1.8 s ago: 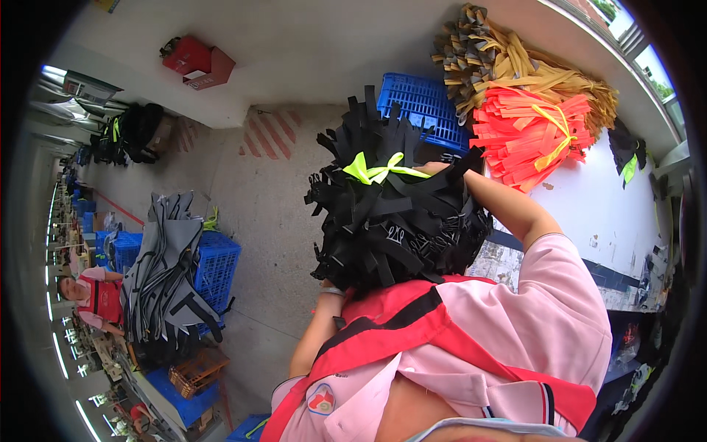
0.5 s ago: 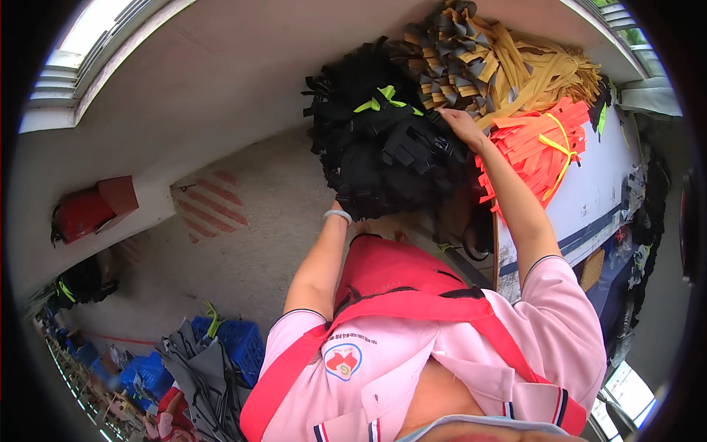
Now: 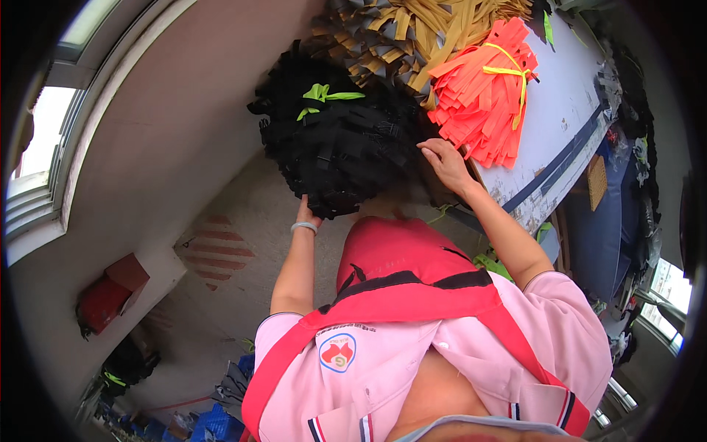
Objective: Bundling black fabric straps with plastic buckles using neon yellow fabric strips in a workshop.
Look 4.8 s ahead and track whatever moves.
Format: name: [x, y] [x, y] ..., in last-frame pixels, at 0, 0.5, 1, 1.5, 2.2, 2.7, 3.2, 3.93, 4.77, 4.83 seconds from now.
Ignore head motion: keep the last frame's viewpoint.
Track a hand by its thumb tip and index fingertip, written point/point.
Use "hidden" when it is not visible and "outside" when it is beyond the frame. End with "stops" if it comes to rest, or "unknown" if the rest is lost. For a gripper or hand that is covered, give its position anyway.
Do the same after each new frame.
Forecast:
large bundle of black buckled straps: [337, 138] [368, 136] stops
left hand: [305, 188]/[319, 184] [341, 221]/[335, 221] [412, 233]/[410, 231] [471, 252]/[472, 248] [524, 245]/[523, 243] [542, 233]/[540, 229] [550, 217]/[547, 214] [573, 136]/[572, 129] [543, 83]/[532, 72] [541, 82]/[531, 72]
right hand: [426, 150]/[422, 146] [440, 252]/[436, 246] [471, 303]/[469, 299] [473, 295]/[471, 293] [514, 275]/[511, 274] [536, 266]/[534, 265] [537, 250]/[535, 249] [575, 198]/[573, 195] [579, 97]/[575, 86] [576, 86]/[572, 75]

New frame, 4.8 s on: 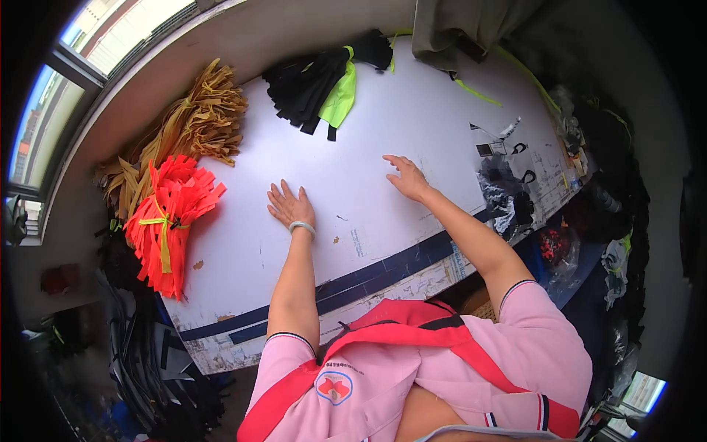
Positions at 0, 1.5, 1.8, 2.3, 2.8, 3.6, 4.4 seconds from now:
small bundle of black straps: [318, 80] [351, 188] [415, 217] [406, 257] [413, 249] [404, 226] [414, 239]
neon yellow fabric strip: [340, 94] [333, 215] [399, 207] [407, 249] [402, 251] [414, 229] [422, 232]
left hand: [302, 190]/[282, 181] [272, 206]/[267, 189] [346, 243]/[349, 242] [400, 265]/[414, 265] [417, 261]/[417, 255] [420, 245]/[425, 239] [420, 252]/[426, 245]
right hand: [390, 175]/[386, 157] [386, 211]/[388, 202] [419, 224]/[403, 242] [425, 268]/[425, 273] [399, 244]/[405, 238] [421, 220]/[420, 223] [425, 218]/[419, 225]

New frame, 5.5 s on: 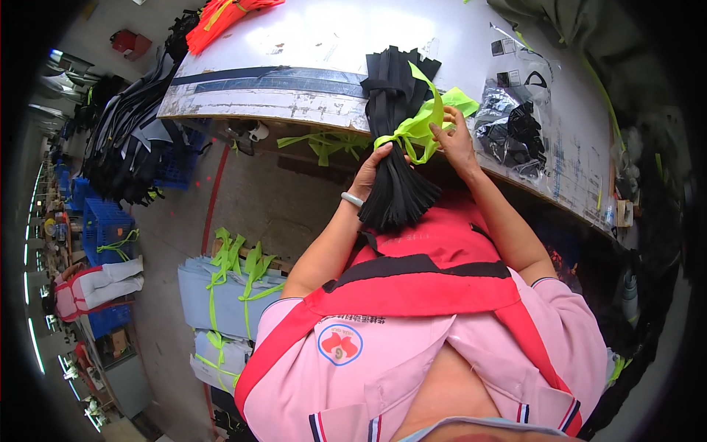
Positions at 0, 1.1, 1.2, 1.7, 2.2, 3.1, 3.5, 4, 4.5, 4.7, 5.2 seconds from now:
small bundle of black straps: [394, 135] [396, 127] [393, 131] [399, 122] [412, 86] stops
neon yellow fabric strip: [420, 124] [426, 141] [420, 140] [408, 103] [418, 69] [412, 75] [419, 76] [418, 80] [417, 85] [410, 85] [398, 76]
left hand: [388, 145]/[401, 154] [397, 153]/[405, 157] [391, 154]/[400, 158] [399, 144]/[406, 146] [398, 105]/[388, 86] [395, 89]/[394, 87] [392, 88]/[391, 87] [378, 90]/[380, 92] [367, 89]/[366, 88] [380, 89]/[379, 87] [346, 78]/[352, 77]
right hand: [432, 123]/[444, 105] [438, 120]/[441, 117] [441, 117]/[444, 114] [421, 91]/[422, 73] [427, 100]/[425, 97] [408, 91]/[407, 91] [408, 95]/[406, 93] [411, 94]/[414, 91] [419, 85]/[424, 81] [411, 86]/[415, 84] [440, 83]/[433, 82]

